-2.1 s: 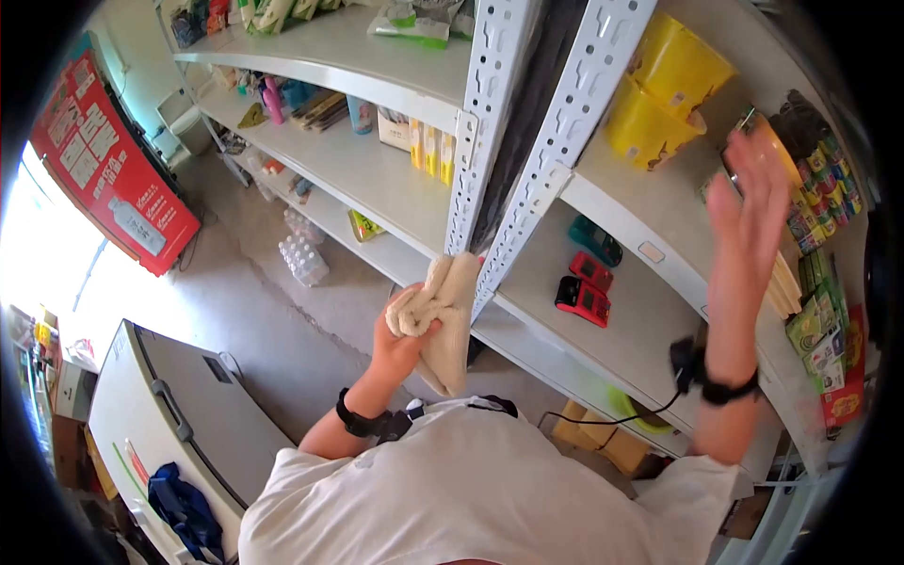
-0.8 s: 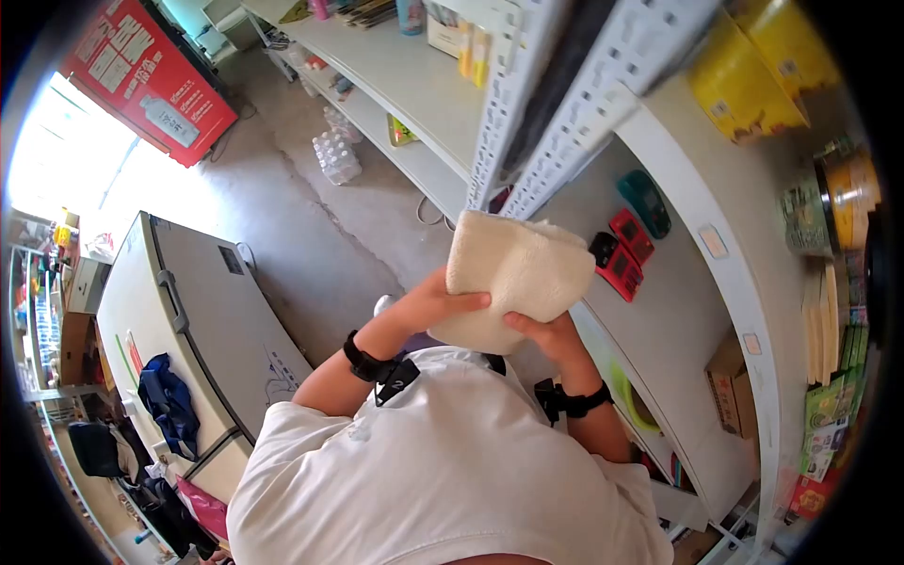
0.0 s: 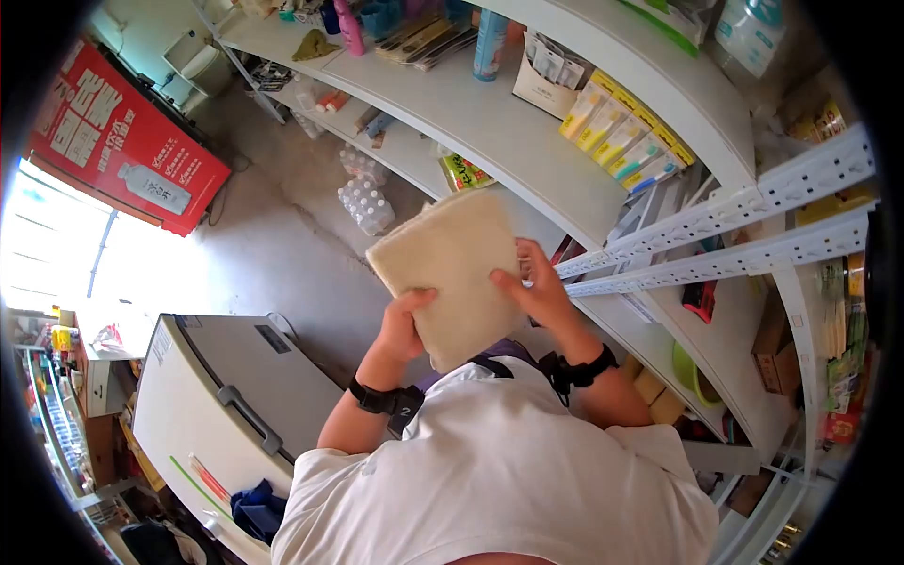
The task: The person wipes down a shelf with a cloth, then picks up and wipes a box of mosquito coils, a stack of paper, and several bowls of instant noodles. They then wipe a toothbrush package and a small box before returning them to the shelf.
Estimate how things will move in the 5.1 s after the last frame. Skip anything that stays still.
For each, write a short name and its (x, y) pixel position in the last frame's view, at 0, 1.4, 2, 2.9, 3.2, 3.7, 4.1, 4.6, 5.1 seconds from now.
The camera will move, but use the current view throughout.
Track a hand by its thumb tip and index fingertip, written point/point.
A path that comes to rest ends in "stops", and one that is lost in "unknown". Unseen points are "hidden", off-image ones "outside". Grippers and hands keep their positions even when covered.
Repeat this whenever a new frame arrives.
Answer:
folded beige cloth: (452, 273) (312, 93) (374, 115) (400, 137) (382, 72) (391, 115) (386, 115) (384, 119) (375, 100)
packaged white toothbrush: hidden (499, 32) (411, 79) (375, 111) (364, 113) (389, 92) (389, 100) (393, 101) (383, 91)
left hand: (430, 293)/(449, 273) (295, 93)/(311, 95) (355, 90)/(383, 98) (366, 132)/(395, 139) (328, 72)/(374, 77) (371, 116)/(406, 110) (369, 107)/(403, 109) (377, 112)/(407, 111) (371, 107)/(389, 99)
right hand: (498, 276)/(508, 249) (513, 39)/(510, 36) (431, 109)/(454, 91) (394, 172)/(375, 132) (390, 183)/(369, 144) (398, 159)/(390, 114) (397, 170)/(388, 124) (373, 182)/(388, 129) (362, 166)/(389, 126)

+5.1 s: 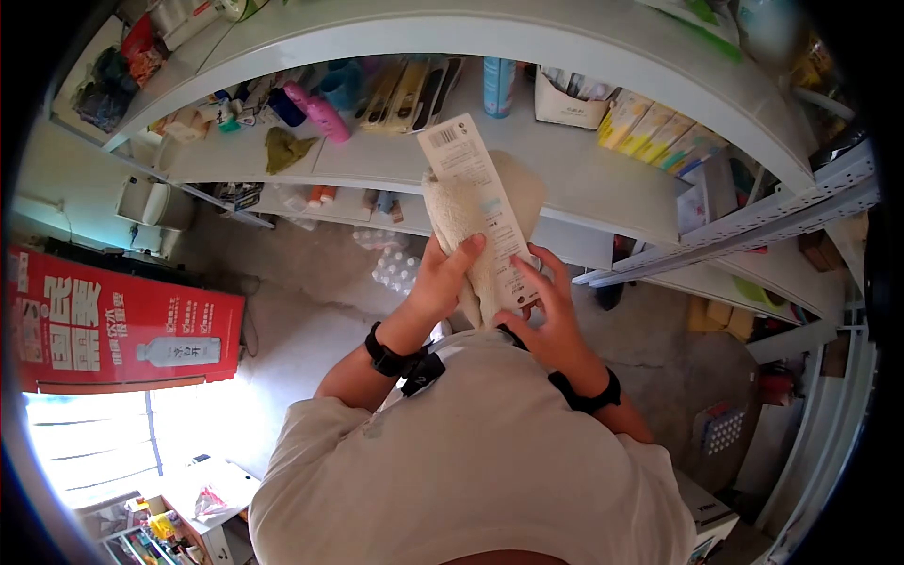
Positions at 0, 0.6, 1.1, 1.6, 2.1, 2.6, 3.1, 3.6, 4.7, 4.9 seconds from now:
folded beige cloth: (473, 226) (479, 243) (472, 244) (467, 249) (428, 244) (366, 230) (364, 240) (385, 246) (363, 256) (359, 257)
packaged white toothbrush: (480, 212) (486, 234) (500, 222) (462, 236) (430, 221) (535, 177) (559, 134) (580, 96) hidden hidden
left hand: (481, 241)/(483, 215) (470, 237)/(481, 220) (477, 227)/(472, 211) (432, 231)/(454, 222) (407, 209)/(433, 209) (338, 202)/(365, 201) (329, 221)/(354, 214) (351, 229)/(375, 223) unknown
right hand: (507, 315)/(518, 259) (528, 299)/(521, 256) (561, 295)/(537, 262) (548, 305)/(513, 284) (484, 298)/(445, 268) (555, 205)/(551, 193) (615, 93)/(619, 85) (618, 115)/(618, 105) (614, 74)/(622, 61) (583, 73)/(587, 60)

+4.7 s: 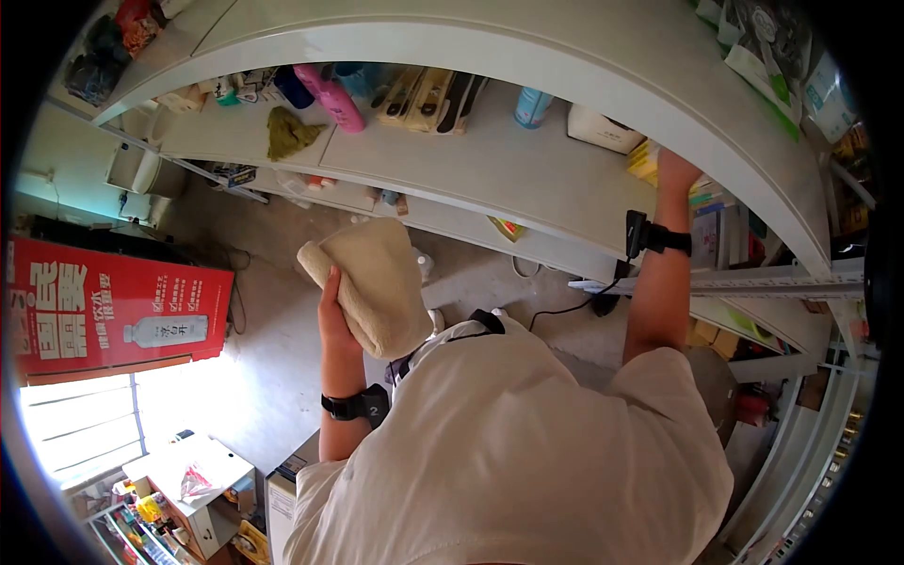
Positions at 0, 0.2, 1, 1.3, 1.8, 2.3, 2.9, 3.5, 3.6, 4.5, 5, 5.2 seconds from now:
folded beige cloth: (380, 281) (376, 282) (367, 281) (380, 270) (446, 233) (480, 304) (567, 333) (575, 339) (548, 320) (505, 296) (530, 321) (509, 305)
packaged pink toothbrush: hidden hidden hidden (665, 179) (419, 236) (456, 262) (546, 309) (577, 310) (558, 308) (503, 268) (512, 277) (503, 281)
right hand: (669, 120)/(681, 107) (635, 107)/(641, 94) (681, 126)/(691, 116) (693, 213)/(701, 202) (467, 327)/(450, 318) (492, 350)/(461, 328) (591, 377)/(582, 368) (622, 373)/(608, 365) (615, 370)/(601, 366) (572, 343)/(552, 331) (572, 351)/(552, 340) (572, 353)/(551, 345)

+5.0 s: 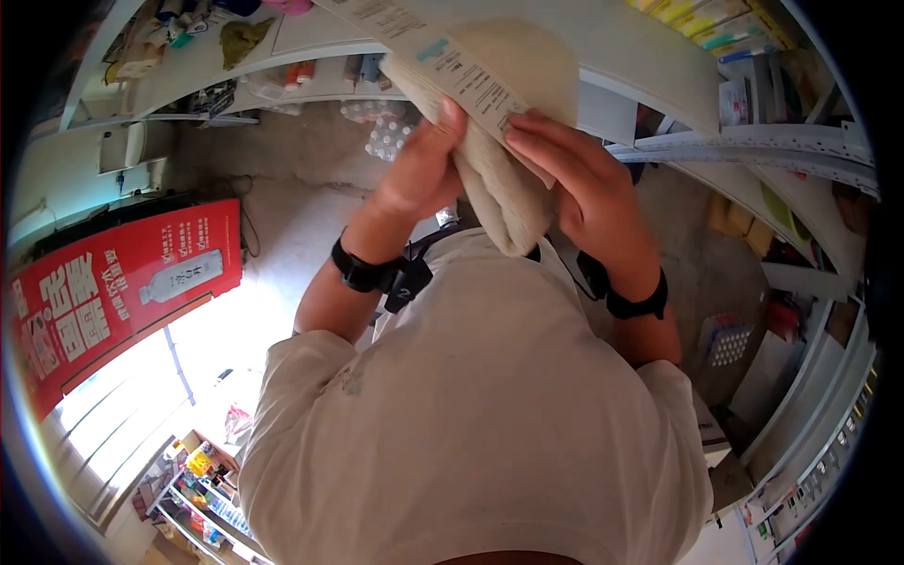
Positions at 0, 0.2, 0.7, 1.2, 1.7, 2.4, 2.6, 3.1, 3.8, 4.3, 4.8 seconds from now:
folded beige cloth: (492, 127) (461, 112) (459, 102) (496, 109) (572, 168) (507, 157) (495, 166) (491, 158) (501, 155) (481, 155) (481, 165)
packaged pink toothbrush: (441, 59) (427, 66) (443, 89) (527, 144) (602, 157) (539, 143) (524, 150) (521, 145) (529, 142) (510, 140) (510, 153)
left hand: (447, 94)/(492, 83) (383, 74)/(439, 59) (394, 82)/(452, 61) (415, 90)/(474, 67) (519, 129)/(550, 106) (489, 132)/(484, 97) (473, 140)/(470, 104) (471, 138)/(471, 105) (480, 134)/(472, 99) (461, 135)/(460, 101) (463, 151)/(464, 114)
right hand: (562, 168)/(516, 138) (562, 170)/(516, 146) (578, 200)/(540, 183) (637, 260)/(613, 247) (662, 256)/(660, 232) outside (693, 564)/outside (703, 558)/outside (719, 547)/outside (725, 544)/(720, 563) (697, 562)/outside

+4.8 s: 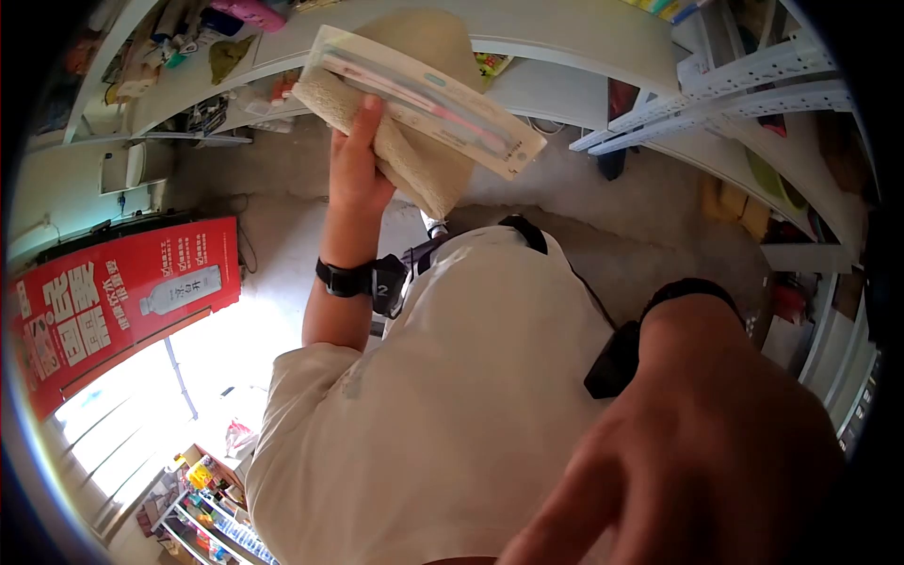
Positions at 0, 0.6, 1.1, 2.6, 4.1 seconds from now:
folded beige cloth: (401, 116) (418, 130) (420, 119) (379, 83) (447, 113)
packaged pink toothbrush: (427, 102) (441, 109) (444, 105) (365, 46) (474, 96)
left hand: (375, 101)/(385, 77) (392, 109)/(399, 85) (386, 112)/(391, 84) (337, 61)/(369, 48) (404, 94)/(422, 73)
right hand: (694, 552)/outside (725, 559)/outside (572, 142)/(606, 92) (446, 133)/(394, 74) (565, 187)/(531, 131)

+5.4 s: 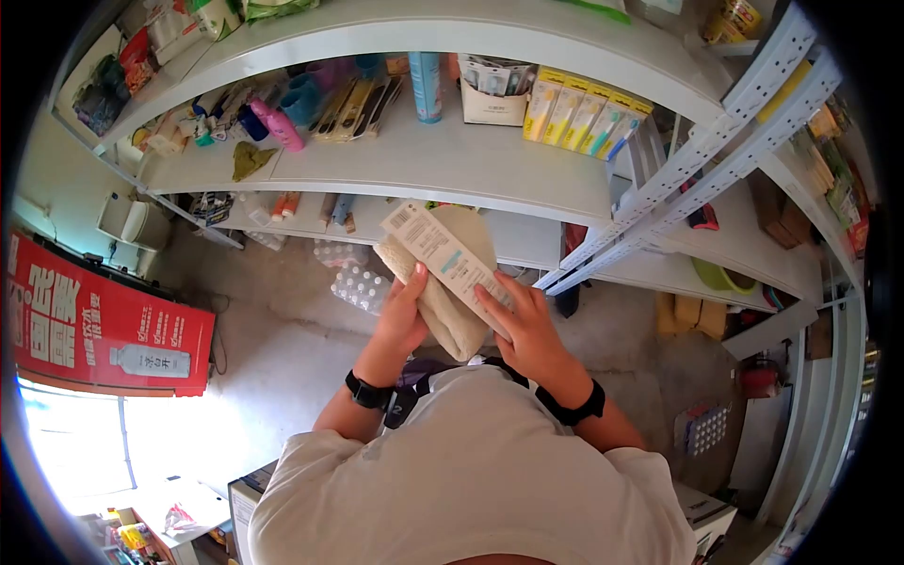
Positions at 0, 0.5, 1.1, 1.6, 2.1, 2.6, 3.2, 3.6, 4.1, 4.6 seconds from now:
folded beige cloth: (442, 282) (402, 248) (341, 247) (297, 246) (328, 251) (334, 232) (298, 250) (325, 256) (428, 224) (394, 226)
packaged pink toothbrush: (452, 264) (430, 251) (337, 227) (297, 233) (310, 215) (330, 219) (291, 234) (304, 234) (418, 195) (380, 197)
left hand: (421, 265)/(432, 250) (384, 236)/(398, 221) (320, 229)/(340, 219) (275, 233)/(293, 224) (309, 234)/(330, 223) (312, 220)/(329, 206) (274, 243)/(288, 229) (308, 247)/(315, 235) (416, 210)/(427, 200) (378, 211)/(383, 199)
right hand: (505, 327)/(480, 290) (484, 324)/(459, 283) (382, 298)/(351, 253) (350, 288)/(311, 252) (358, 275)/(321, 234) (383, 284)/(349, 242) (356, 274)/(314, 246) (372, 271)/(327, 241) (469, 262)/(441, 219) (443, 248)/(406, 211)

